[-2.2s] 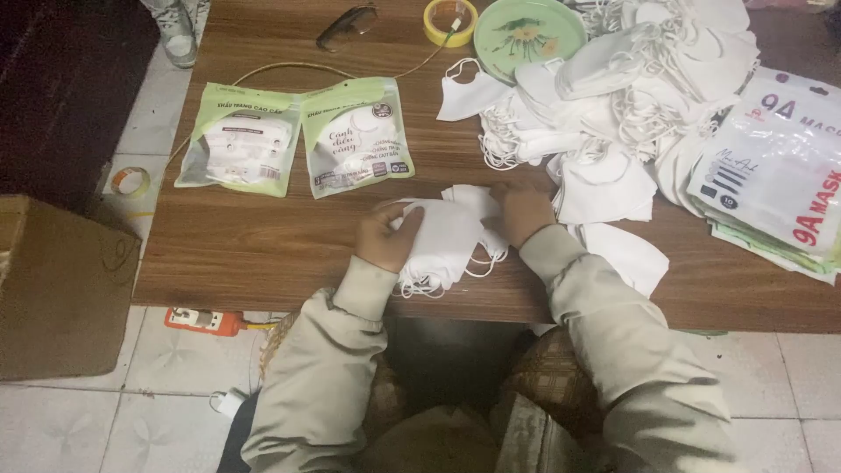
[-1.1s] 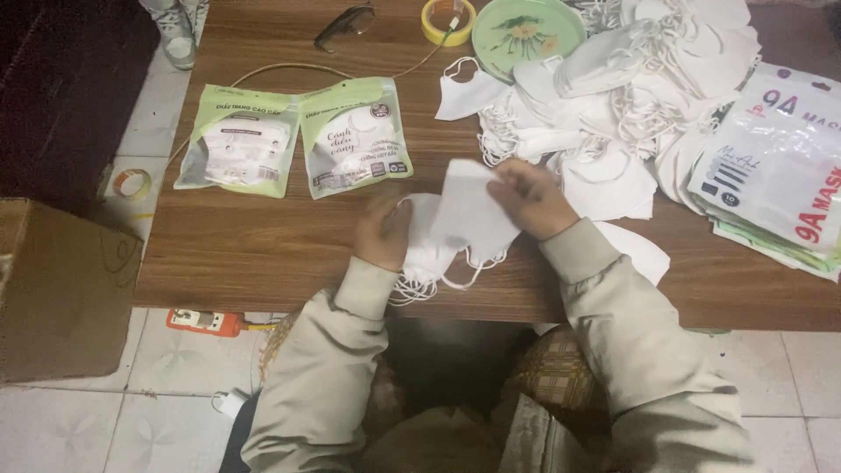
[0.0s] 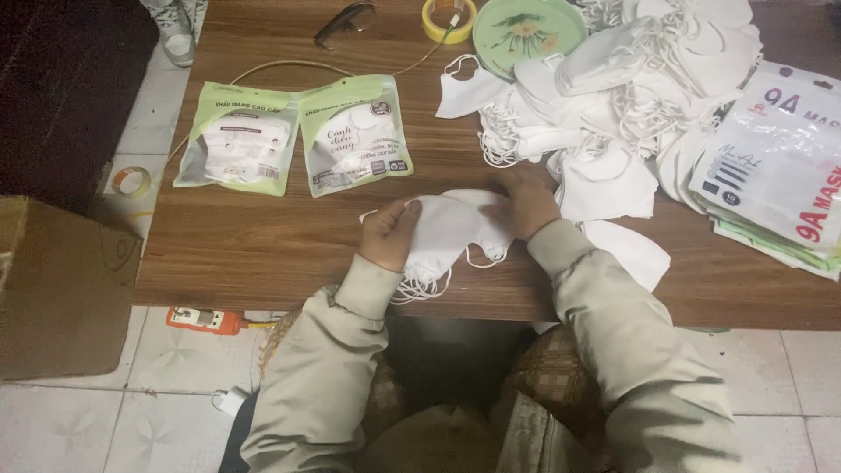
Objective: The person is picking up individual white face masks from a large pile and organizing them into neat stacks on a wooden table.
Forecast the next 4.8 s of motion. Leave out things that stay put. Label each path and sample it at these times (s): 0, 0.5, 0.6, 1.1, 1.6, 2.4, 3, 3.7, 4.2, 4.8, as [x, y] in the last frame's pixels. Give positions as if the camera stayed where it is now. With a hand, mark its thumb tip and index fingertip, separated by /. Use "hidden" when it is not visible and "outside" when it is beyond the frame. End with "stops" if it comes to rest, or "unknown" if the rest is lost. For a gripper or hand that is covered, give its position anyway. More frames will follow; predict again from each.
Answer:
stack of white face masks: [436, 239] [438, 239] [437, 239] [424, 234] [438, 238] [415, 214] [436, 230] [446, 233] [456, 239] [459, 243]
white face mask: [486, 218] [488, 218] [488, 217] [478, 187] [446, 226] hidden hidden hidden hidden hidden
white face mask: hidden hidden hidden hidden hidden [472, 212] [440, 217] hidden hidden hidden
left hand: [417, 205]/[426, 199] [418, 205]/[426, 203] [417, 205]/[426, 202] [397, 196]/[403, 188] [415, 199]/[424, 199] [370, 183]/[377, 181] [408, 198]/[411, 191] [412, 200]/[413, 192] [418, 205]/[423, 198] [427, 209]/[430, 204]
right hand: [488, 207]/[495, 176] [483, 214]/[495, 186] [490, 211]/[500, 197] [497, 171]/[502, 167] [453, 204]/[453, 207] [487, 192]/[492, 185] [456, 202]/[461, 197] [608, 205]/[598, 193] [612, 215]/[600, 205] [597, 200]/[592, 195]

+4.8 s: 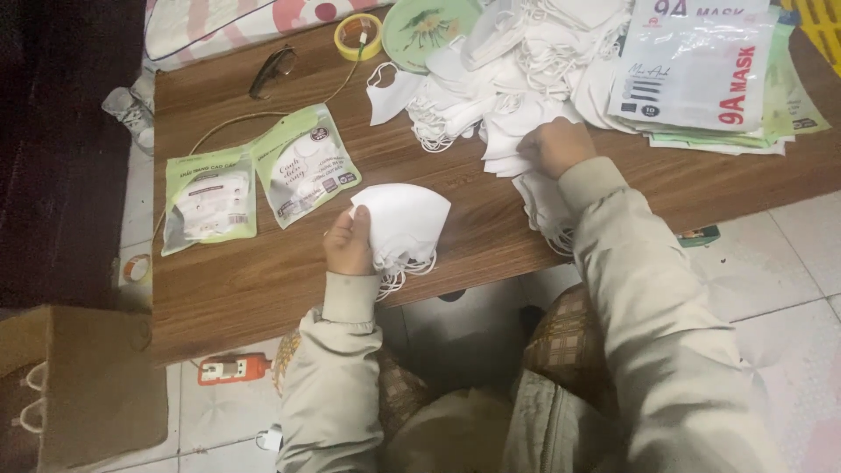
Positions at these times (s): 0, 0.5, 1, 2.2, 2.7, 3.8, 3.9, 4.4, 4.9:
stack of white face masks: [402, 226] [392, 227] [351, 233] stops
white face mask: [514, 141] [439, 187] [419, 224] hidden hidden hidden hidden hidden hidden
white face mask: hidden hidden [504, 113] [504, 113] [483, 121] [431, 76] [406, 69] [429, 182] hidden
left hand: [366, 205]/[370, 201] [365, 207]/[366, 200] [393, 218]/[386, 205] [420, 225]/[415, 206] [428, 225]/[424, 209] [420, 212]/[421, 202] [415, 210]/[418, 201] [413, 221]/[420, 219] [412, 219]/[422, 221]
right hand: [526, 152]/[522, 149] [450, 152]/[442, 146] [418, 196]/[415, 196] [518, 163]/[494, 142] [523, 161]/[504, 145] [491, 118]/[488, 114] [479, 137]/[474, 136] [469, 174]/[463, 162] [521, 182]/[502, 141]

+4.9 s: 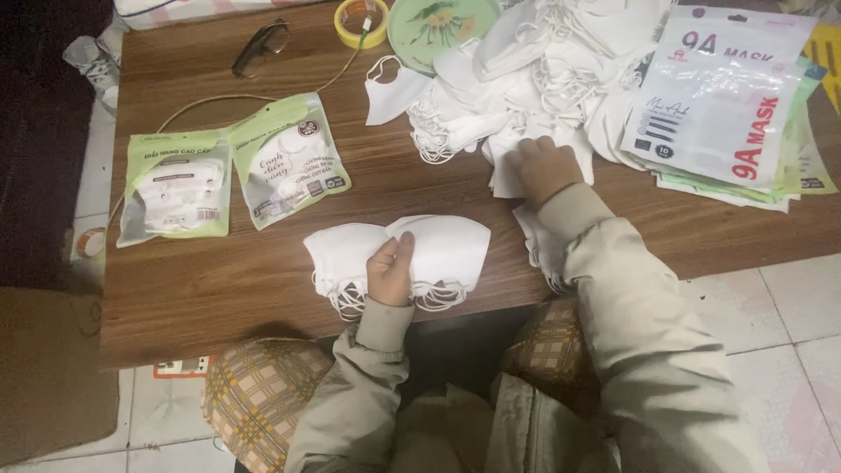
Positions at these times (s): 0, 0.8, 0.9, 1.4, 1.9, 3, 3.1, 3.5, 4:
white face mask: [515, 164] [518, 144] [499, 161] [449, 252] hidden hidden hidden hidden hidden
white face mask: hidden hidden hidden [524, 164] [524, 164] [518, 164] [518, 164] [526, 157] [460, 248]
left hand: [408, 241]/[418, 244] [406, 243]/[415, 242] [409, 236]/[419, 236] [408, 234]/[421, 234] [407, 236]/[412, 229] stops
right hand: [526, 208]/[512, 161] [527, 137]/[527, 121] [504, 149]/[507, 136] [433, 231]/[435, 221] [519, 204]/[506, 161] [537, 185]/[510, 155] [535, 187]/[511, 157] [545, 140]/[537, 130] [450, 218]/[450, 204]

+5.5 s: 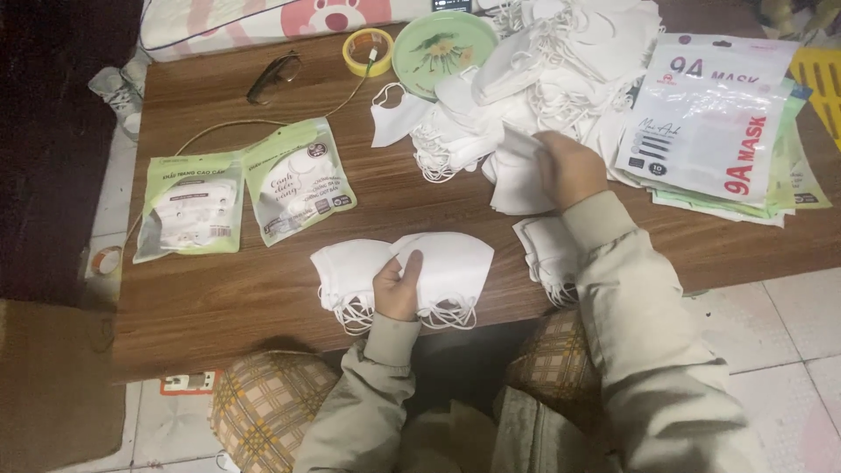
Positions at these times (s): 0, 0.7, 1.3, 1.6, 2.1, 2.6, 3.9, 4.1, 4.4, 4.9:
white face mask: [524, 158] [451, 260] hidden hidden hidden hidden hidden hidden hidden hidden
white face mask: hidden [523, 178] [523, 178] [510, 179] [500, 176] [442, 259] hidden hidden hidden hidden
white face mask: hidden hidden hidden hidden hidden [524, 179] [524, 179] [515, 180] [515, 179] [515, 151]
left hand: [416, 249]/[419, 246] [413, 246]/[418, 243] [421, 258]/[392, 231] [425, 260]/[426, 251] [420, 260]/[418, 247] [423, 256]/[426, 253] [421, 253]/[423, 252] [419, 256]/[421, 255] [421, 255]/[424, 255] [408, 255]/[406, 246]
right hand: [542, 152]/[537, 137] [449, 245]/[448, 235] [531, 219]/[510, 171] [538, 202]/[517, 175] [523, 156]/[518, 151] [442, 242]/[441, 230] [543, 192]/[525, 167] [542, 187]/[527, 163] [544, 191]/[511, 164] [530, 145]/[533, 133]

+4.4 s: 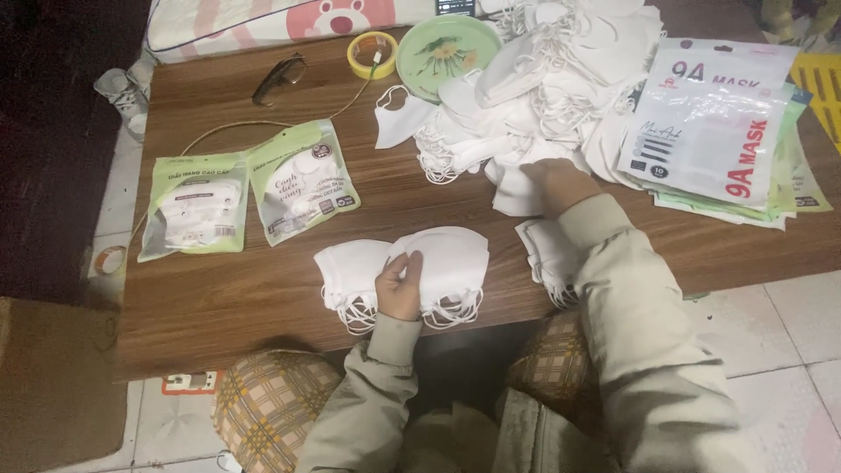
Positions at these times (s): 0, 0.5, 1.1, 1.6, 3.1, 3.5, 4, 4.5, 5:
white face mask: [516, 181] [517, 153] [435, 258] hidden hidden hidden hidden hidden hidden
white face mask: hidden hidden [508, 186] [508, 186] [477, 197] [438, 265] hidden hidden hidden
white face mask: hidden hidden hidden hidden hidden [507, 189] [507, 189] [507, 189] [512, 166]
left hand: [422, 257]/[426, 257] [409, 257]/[408, 247] [409, 256]/[423, 254] [396, 252]/[404, 245] [392, 258]/[398, 250] [407, 252]/[414, 244] [397, 252]/[405, 246] stops
right hand: [545, 194]/[512, 167] [531, 148]/[535, 136] [451, 241]/[447, 238] [533, 209]/[518, 183] [506, 171]/[507, 164] [443, 237]/[444, 238] [530, 217]/[520, 180] [548, 215]/[525, 172] [554, 163]/[545, 130]

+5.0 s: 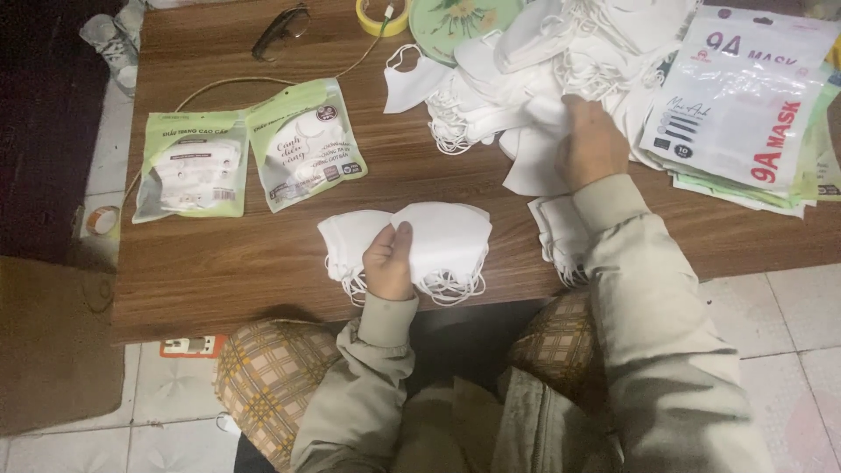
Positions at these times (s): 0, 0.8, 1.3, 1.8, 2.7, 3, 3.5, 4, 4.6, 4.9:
stack of white face masks: [447, 242] [448, 251] [449, 244] [449, 242] [453, 251] [410, 234] [412, 235] [428, 233] [432, 237] [426, 242]
small bunch of white face masks: hidden hidden hidden hidden hidden [469, 253] [463, 261] [486, 177] stops
white face mask: [543, 134] [452, 243] hidden hidden hidden hidden hidden hidden hidden hidden
white face mask: hidden [535, 158] [535, 158] [532, 153] [471, 238] hidden hidden hidden hidden hidden
white face mask: hidden hidden hidden hidden hidden hidden [553, 150] [517, 144] [506, 147] [476, 223]
left hand: [407, 225]/[414, 219] [416, 225]/[423, 217] [415, 226]/[417, 217] [411, 227]/[413, 220] [435, 229]/[427, 216] [385, 216]/[372, 200] [382, 229]/[374, 207] [398, 229]/[390, 213] [408, 230]/[404, 214] [407, 227]/[408, 216]
right hand: [574, 136]/[567, 99] [452, 224]/[454, 222] [541, 200]/[528, 158] [538, 180]/[537, 149] [447, 219]/[454, 221] [452, 195]/[462, 181] [434, 253]/[452, 210] [525, 166]/[533, 130] [529, 138]/[528, 133] [476, 198]/[473, 187]

